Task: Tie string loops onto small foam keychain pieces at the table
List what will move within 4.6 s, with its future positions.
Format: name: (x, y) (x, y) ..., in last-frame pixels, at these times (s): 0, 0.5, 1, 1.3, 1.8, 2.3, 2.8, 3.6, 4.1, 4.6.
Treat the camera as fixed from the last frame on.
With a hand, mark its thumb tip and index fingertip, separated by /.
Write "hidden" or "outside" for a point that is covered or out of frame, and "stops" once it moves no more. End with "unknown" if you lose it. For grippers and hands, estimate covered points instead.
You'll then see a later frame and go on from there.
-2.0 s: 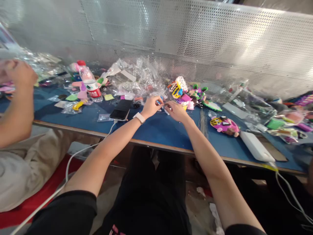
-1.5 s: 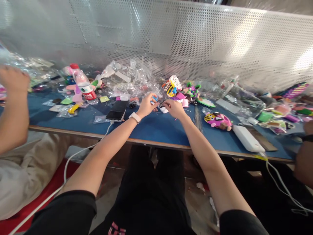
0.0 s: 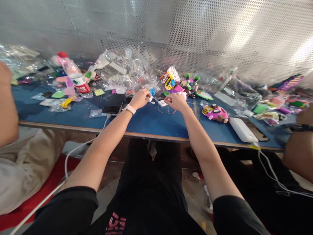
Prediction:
left hand: (147, 98)/(149, 99) (158, 105)/(159, 103) (158, 104)/(160, 102) (158, 106)/(160, 104) (155, 92)/(156, 88) (157, 97)/(159, 98) (154, 97)/(157, 98) (155, 102)/(154, 103) (157, 95)/(155, 99) (158, 93)/(156, 96)
right hand: (166, 101)/(165, 101) (169, 98)/(166, 100) (172, 87)/(168, 83) (173, 85)/(171, 79) (170, 91)/(165, 90) (165, 95)/(161, 96) (166, 96)/(165, 97) (166, 95)/(165, 97) (164, 95)/(163, 98) (162, 95)/(162, 97)

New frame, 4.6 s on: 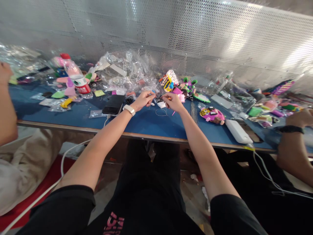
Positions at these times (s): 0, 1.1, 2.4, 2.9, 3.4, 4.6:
left hand: (157, 94)/(155, 98) (157, 96)/(152, 98) (158, 94)/(153, 100) (157, 96)/(156, 99) (159, 99)/(161, 99) (161, 96)/(158, 105)
right hand: (161, 97)/(161, 99) (158, 99)/(160, 99) (154, 106)/(158, 103) (153, 103)/(156, 104) (153, 104)/(156, 108) (161, 90)/(159, 98)

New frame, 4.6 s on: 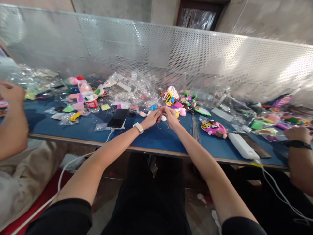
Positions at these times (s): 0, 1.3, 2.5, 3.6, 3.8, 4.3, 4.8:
small dark foam piece: (162, 110) (156, 109) (159, 110) stops
left hand: (163, 110)/(161, 118) (154, 100)/(158, 107) (160, 109)/(158, 110) (163, 111)/(159, 110) (163, 112)/(159, 111) (164, 113)/(160, 112) (164, 110)/(160, 110)

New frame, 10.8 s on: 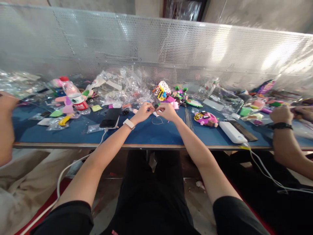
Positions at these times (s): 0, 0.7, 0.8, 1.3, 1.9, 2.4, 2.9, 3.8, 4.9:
left hand: (156, 109)/(154, 111) (156, 108)/(154, 111) (156, 108)/(153, 112) (154, 110)/(151, 112) (154, 110)/(155, 111) (155, 110)/(154, 111) (157, 108)/(155, 109) (155, 104)/(152, 108) (153, 105)/(152, 105)
right hand: (156, 111)/(156, 112) (156, 111)/(155, 112) (155, 111)/(155, 113) (154, 112)/(154, 115) (156, 111)/(156, 112) (155, 111)/(155, 112) (157, 104)/(158, 106) (154, 104)/(155, 108) (159, 102)/(159, 102)

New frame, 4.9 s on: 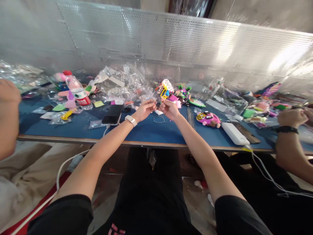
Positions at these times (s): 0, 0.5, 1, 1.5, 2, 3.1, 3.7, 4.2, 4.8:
small dark foam piece: (156, 102) (153, 102) (155, 100) (151, 101) (150, 105) (152, 103) (152, 103) (149, 102) (152, 104)
thin silver string: hidden hidden hidden hidden hidden hidden (191, 101) (181, 99) (164, 100)
left hand: (156, 103)/(155, 103) (153, 103)/(154, 103) (154, 100)/(155, 97) (153, 98)/(154, 100) (154, 103)/(151, 108) (152, 104)/(153, 105) (152, 104)/(153, 105) (152, 100)/(151, 103) (156, 105)/(155, 108)
right hand: (161, 100)/(162, 100) (159, 99)/(159, 104) (161, 96)/(163, 103) (160, 98)/(162, 102) (157, 104)/(159, 106) (191, 114)/(191, 113) (193, 99)/(194, 100) (175, 102)/(177, 104) (164, 97)/(159, 99)

